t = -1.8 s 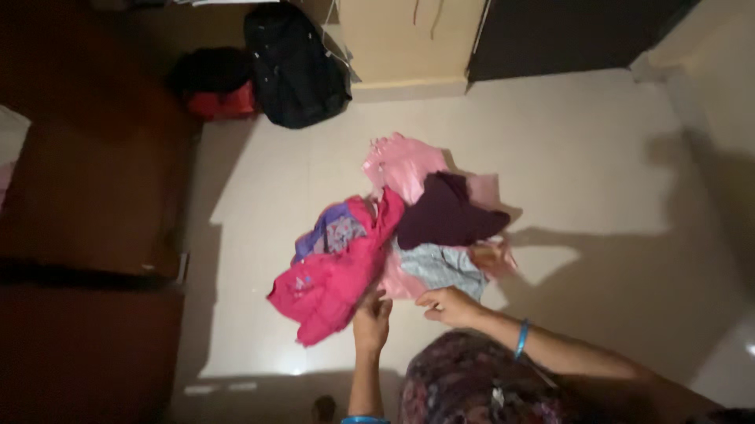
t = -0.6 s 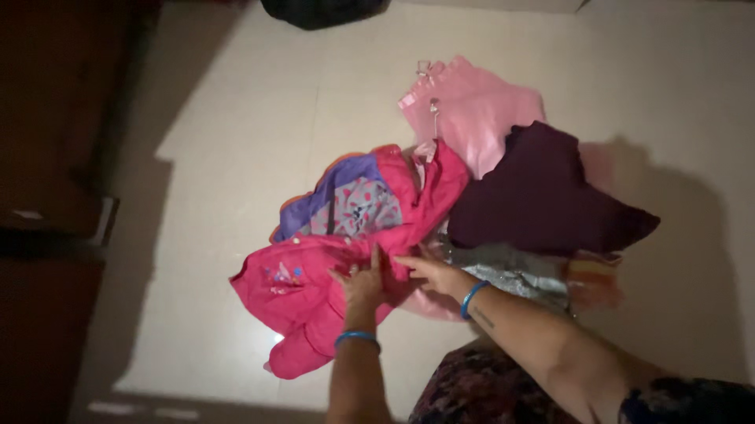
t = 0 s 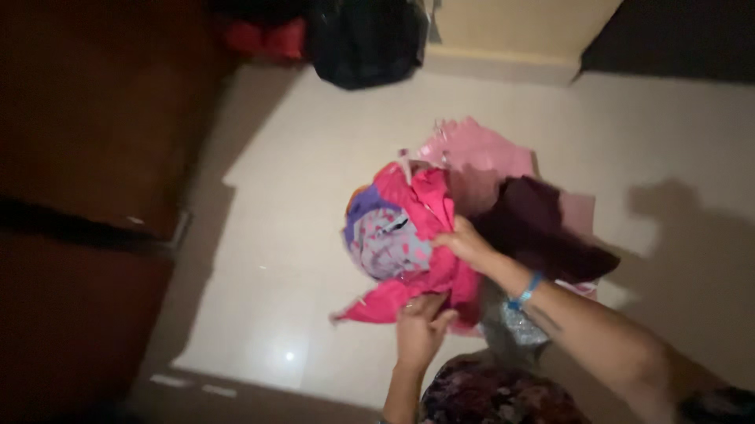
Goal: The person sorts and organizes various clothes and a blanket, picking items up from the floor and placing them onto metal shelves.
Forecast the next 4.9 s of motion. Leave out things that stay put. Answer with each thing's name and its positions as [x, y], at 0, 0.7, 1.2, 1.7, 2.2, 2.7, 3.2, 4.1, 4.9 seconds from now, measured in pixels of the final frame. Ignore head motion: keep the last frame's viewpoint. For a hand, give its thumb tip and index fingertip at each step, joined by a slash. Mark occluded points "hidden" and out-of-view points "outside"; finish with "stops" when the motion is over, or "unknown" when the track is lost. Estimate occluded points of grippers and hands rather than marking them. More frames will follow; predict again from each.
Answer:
bright pink padded jacket: [413, 250] outside hidden hidden hidden hidden hidden hidden hidden
left hand: [442, 308]/[430, 287] [667, 181]/[638, 135] unknown

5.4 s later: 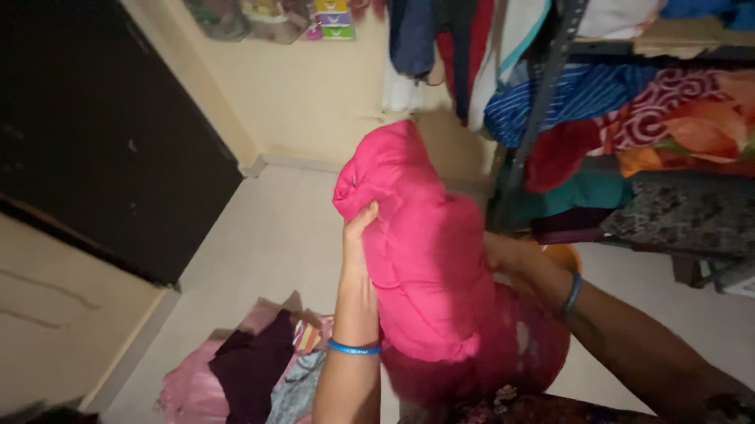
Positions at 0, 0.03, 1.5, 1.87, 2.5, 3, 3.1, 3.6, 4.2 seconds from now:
bright pink padded jacket: [431, 265] [438, 266] [672, 262] [698, 272] [643, 193] [645, 103] [669, 116] [754, 127] outside
left hand: [374, 209]/[381, 204] [378, 204]/[386, 201] [629, 205]/[651, 213] [681, 178]/[640, 178] [619, 140]/[603, 131] [610, 130]/[620, 122] [623, 126]/[649, 122] [670, 114]/[696, 121] [704, 54]/[720, 65]
right hand: [463, 242]/[444, 220] [469, 249]/[449, 224] [744, 244]/[682, 232] outside/[716, 225] outside outside/[703, 134] outside/[712, 136] outside outside

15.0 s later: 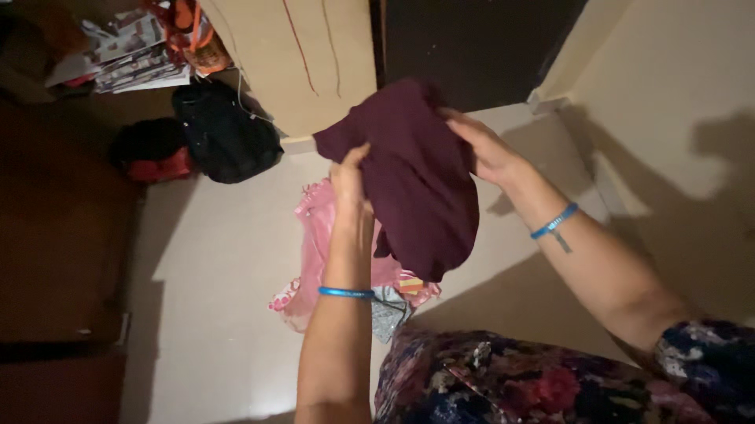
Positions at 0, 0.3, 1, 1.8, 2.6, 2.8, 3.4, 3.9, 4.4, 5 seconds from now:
maroon garment: [413, 177] [391, 159] [360, 208] [361, 274] [357, 343] [362, 349] [369, 342] [419, 340] [373, 377] [380, 365]
left hand: [366, 145]/[363, 140] [338, 136]/[349, 127] [305, 165]/[304, 141] [303, 297]/[308, 277] [340, 232]/[330, 210] [373, 256]/[367, 237] [296, 309]/[290, 306] [304, 286]/[310, 285] [368, 264]/[381, 220] [355, 314]/[341, 276]
right hand: [454, 122]/[428, 113] [475, 214]/[449, 173] [408, 203]/[388, 184] [392, 217]/[377, 195] [385, 257]/[381, 179] [369, 306]/[366, 213] [424, 267]/[410, 251] [480, 262]/[481, 244] [389, 347]/[400, 287] [441, 295]/[412, 275]

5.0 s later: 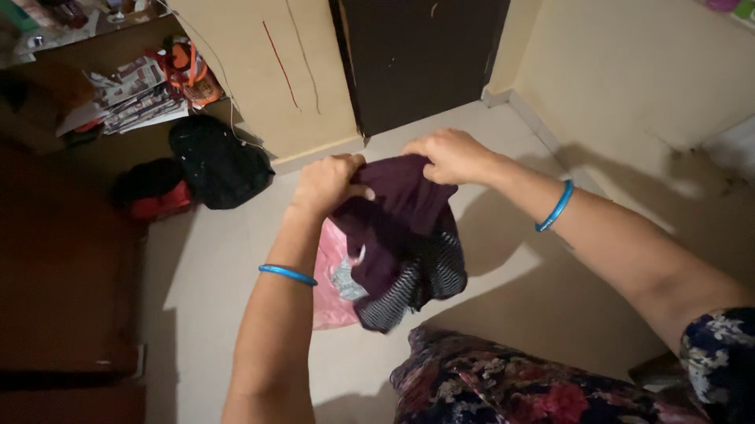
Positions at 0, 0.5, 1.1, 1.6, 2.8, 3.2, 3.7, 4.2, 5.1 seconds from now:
maroon garment: [399, 236] [414, 247] [374, 234] [383, 222] [446, 232] [441, 206] [439, 195] [457, 171] [464, 214]
left hand: [374, 196]/[359, 172] [426, 204]/[416, 183] [347, 160]/[358, 141] [338, 148]/[371, 142] [354, 175]/[356, 167] [396, 218]/[416, 214] [386, 227]/[386, 206] [404, 221]/[407, 202] [357, 216]/[358, 186]
right hand: [433, 168]/[410, 160] [401, 168]/[387, 155] [413, 227]/[413, 210] [449, 165]/[440, 162] [481, 182]/[450, 171] [491, 135]/[462, 123] [484, 126]/[458, 115] [504, 124]/[475, 112] [515, 162]/[482, 144]

